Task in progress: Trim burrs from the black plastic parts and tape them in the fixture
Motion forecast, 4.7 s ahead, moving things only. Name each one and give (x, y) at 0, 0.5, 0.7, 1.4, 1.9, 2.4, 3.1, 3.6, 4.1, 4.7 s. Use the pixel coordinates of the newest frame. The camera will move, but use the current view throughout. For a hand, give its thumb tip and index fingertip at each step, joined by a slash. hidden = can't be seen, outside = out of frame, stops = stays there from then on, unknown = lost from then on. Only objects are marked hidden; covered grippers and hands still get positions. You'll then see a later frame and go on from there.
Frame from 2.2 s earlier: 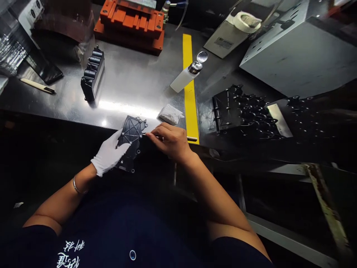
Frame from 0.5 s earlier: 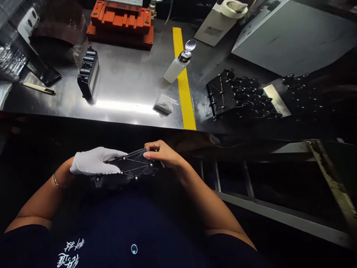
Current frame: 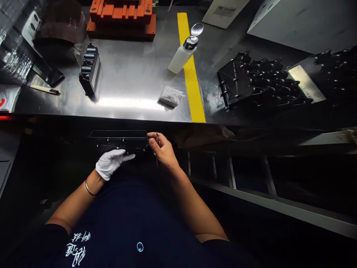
black plastic scalloped housing: (119, 141) (119, 150) (119, 151) (119, 160) (107, 129) (103, 130) (96, 131) (115, 132) (128, 154) (119, 170)
slim craft knife: (157, 147) (147, 157) (139, 164) (156, 148) (146, 146) (141, 149) (146, 152) (144, 163) (160, 135) (170, 139)
left hand: (123, 153)/(121, 154) (114, 145)/(116, 137) (116, 150)/(118, 139) (119, 158)/(119, 147) (116, 129)/(108, 121) unknown
right hand: (150, 138)/(149, 138) (142, 153)/(134, 157) (130, 162)/(128, 161) (145, 144)/(146, 142) (134, 144)/(138, 133) (134, 146)/(133, 147) (138, 149)/(135, 147) (139, 165)/(136, 164) (151, 134)/(149, 136) (152, 148)/(150, 146)

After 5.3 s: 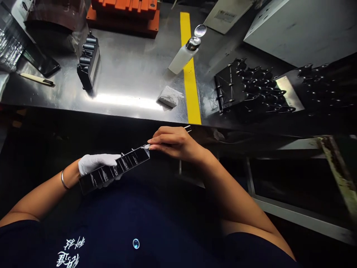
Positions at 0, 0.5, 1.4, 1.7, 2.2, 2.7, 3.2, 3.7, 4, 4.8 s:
black plastic scalloped housing: (115, 170) (121, 160) (129, 148) (131, 150) (128, 152) (133, 163) (127, 160) (126, 157) (126, 155) (120, 145)
slim craft knife: (167, 138) (158, 138) (169, 149) (167, 150) (167, 152) (162, 158) (158, 151) (158, 150) (160, 151) (150, 144)
left hand: (118, 162)/(131, 164) (125, 159)/(131, 152) (129, 162)/(121, 139) (129, 163)/(121, 138) (126, 159)/(122, 145) (124, 166)/(129, 158) (126, 159)/(130, 150) (126, 154)/(131, 147) (125, 157)/(129, 142) (120, 144)/(124, 140)
right hand: (149, 149)/(147, 147) (149, 134)/(143, 139) (143, 156)/(158, 158) (143, 159)/(157, 158) (153, 150)/(151, 156) (152, 157)/(155, 166) (141, 176)/(151, 159) (139, 162)/(153, 159) (146, 161)/(151, 160) (149, 142)/(142, 136)

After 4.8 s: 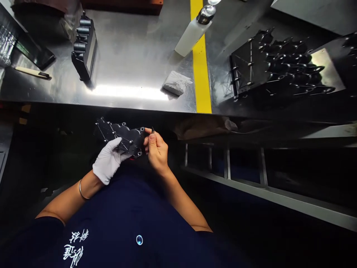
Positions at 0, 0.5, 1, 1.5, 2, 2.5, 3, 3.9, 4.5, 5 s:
black plastic scalloped housing: (121, 138) (120, 142) (119, 143) (116, 146) (118, 145) (118, 151) (114, 138) (116, 150) (121, 146) (122, 150)
slim craft knife: (153, 137) (152, 144) (152, 148) (147, 169) (148, 164) (173, 142) (155, 149) (143, 166) (150, 147) (163, 137)
left hand: (121, 137)/(125, 133) (119, 144)/(125, 140) (117, 144)/(123, 140) (116, 158)/(123, 147) (119, 154)/(125, 146) (112, 150)/(120, 150) (123, 149)/(125, 145) (119, 162)/(124, 154) (119, 147)/(122, 144) (118, 148)/(126, 142)
right hand: (152, 134)/(144, 129) (145, 137)/(144, 139) (144, 146)/(143, 147) (143, 176)/(143, 173) (137, 175)/(150, 169) (149, 151)/(153, 133) (142, 148)/(140, 138) (135, 182)/(144, 168) (142, 150)/(144, 151) (143, 145)/(151, 149)

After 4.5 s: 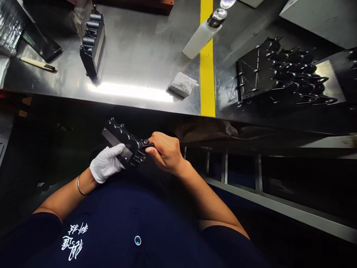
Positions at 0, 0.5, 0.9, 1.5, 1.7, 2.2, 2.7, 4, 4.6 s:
black plastic scalloped housing: (124, 144) (125, 148) (130, 147) (120, 138) (129, 138) (124, 141) (125, 142) (121, 141) (122, 143)
slim craft knife: (155, 146) (168, 137) (161, 159) (153, 144) (155, 144) (157, 146) (157, 150) (152, 144) (153, 148)
left hand: (123, 145)/(126, 142) (121, 146)/(129, 141) (125, 145)/(133, 142) (125, 141)/(130, 137) (125, 139)/(132, 136) (121, 143)/(125, 139) (124, 144)/(128, 143) (127, 145)/(130, 143) (126, 146)/(125, 146)
right hand: (148, 149)/(148, 150) (148, 144)/(155, 148) (160, 164)/(166, 172) (145, 138)/(141, 146) (155, 137)/(145, 144) (153, 144)/(145, 145) (151, 147)/(144, 148) (148, 142)/(141, 144) (149, 147)/(141, 150)

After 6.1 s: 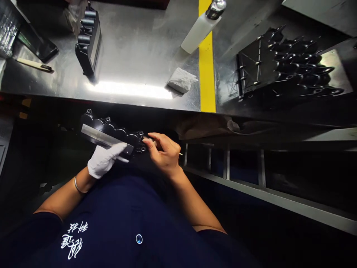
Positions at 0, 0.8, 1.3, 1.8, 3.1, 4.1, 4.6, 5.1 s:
black plastic scalloped housing: (112, 136) (109, 136) (119, 142) (117, 142) (129, 165) (129, 166) (129, 160) (129, 163)
slim craft knife: (162, 147) (163, 149) (165, 152) (166, 149) (157, 150) (156, 148) (150, 152) (149, 157)
left hand: (126, 147)/(124, 143) (128, 145)/(127, 142) (129, 146)/(130, 143) (125, 144)/(129, 143) (139, 149)/(141, 147) (137, 153)/(129, 155) (131, 146)/(128, 150) (132, 147)/(127, 153)
right hand: (149, 138)/(148, 137) (143, 146)/(144, 151) (145, 157)/(150, 160) (143, 164)/(152, 167) (144, 144)/(135, 139) (144, 142)/(141, 143) (142, 150)/(140, 157) (144, 154)/(143, 163)

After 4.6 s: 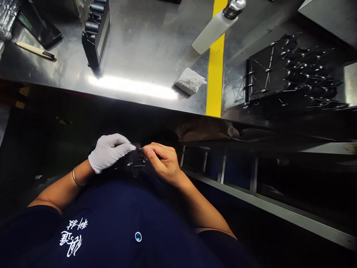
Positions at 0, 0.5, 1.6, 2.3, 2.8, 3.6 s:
black plastic scalloped housing: (131, 159) (131, 162) (133, 164) (130, 153) (127, 148) (126, 150)
slim craft knife: (153, 153) (152, 157) (155, 162) (155, 154) (160, 145) (159, 150)
left hand: (134, 145)/(130, 149) (135, 146)/(129, 151) (139, 148)/(131, 152) (137, 135)/(128, 142) (133, 122)/(128, 138) (133, 126)/(128, 142)
right hand: (145, 150)/(142, 157) (147, 154)/(145, 163) (148, 177)/(152, 169) (141, 160)/(151, 157) (156, 141)/(150, 145) (147, 144)/(143, 149)

